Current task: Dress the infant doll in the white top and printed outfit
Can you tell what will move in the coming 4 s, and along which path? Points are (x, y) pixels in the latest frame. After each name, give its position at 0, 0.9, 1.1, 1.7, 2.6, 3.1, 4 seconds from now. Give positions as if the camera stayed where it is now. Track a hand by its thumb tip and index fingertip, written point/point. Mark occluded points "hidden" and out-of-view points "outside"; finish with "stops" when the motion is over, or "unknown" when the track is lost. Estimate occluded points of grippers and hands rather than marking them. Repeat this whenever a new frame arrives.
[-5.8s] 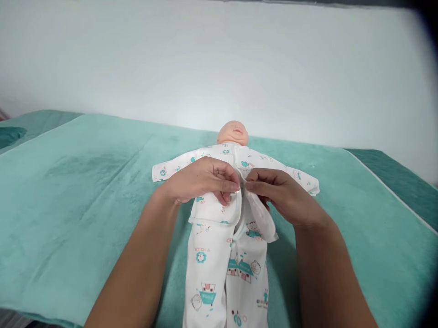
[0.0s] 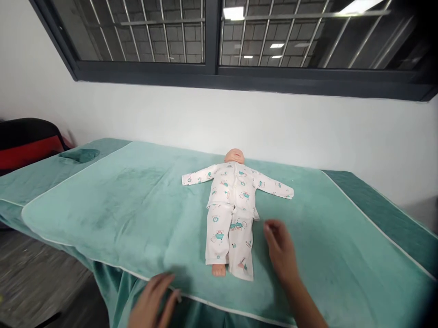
left hand: (174, 292)/(172, 277) (207, 268)/(215, 257) (209, 269)/(217, 256) (208, 274)/(209, 253) (207, 213)/(209, 216) (192, 189)/(190, 177) (185, 185)/(184, 173)
right hand: (268, 228)/(265, 225) (235, 279)/(240, 270) (224, 265)/(223, 255) (222, 269)/(223, 267) (231, 212)/(229, 215) (248, 208)/(249, 213) (276, 206)/(287, 197)

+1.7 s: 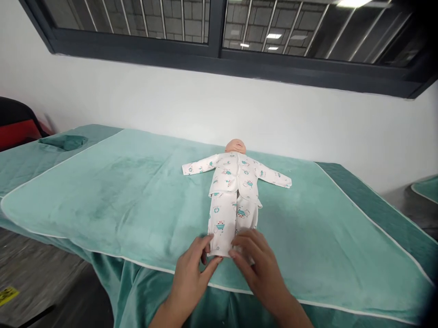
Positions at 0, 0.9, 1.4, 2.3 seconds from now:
left hand: (216, 257)/(216, 238) (211, 201)/(213, 204) (194, 179)/(191, 166) (186, 175)/(184, 162)
right hand: (232, 251)/(233, 250) (236, 199)/(234, 202) (253, 195)/(253, 200) (276, 194)/(286, 186)

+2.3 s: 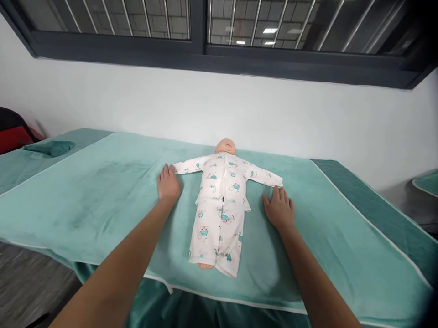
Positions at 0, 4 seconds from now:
left hand: (174, 179)/(172, 166) (149, 270)/(150, 256)
right hand: (266, 196)/(277, 187) (269, 226)/(267, 212)

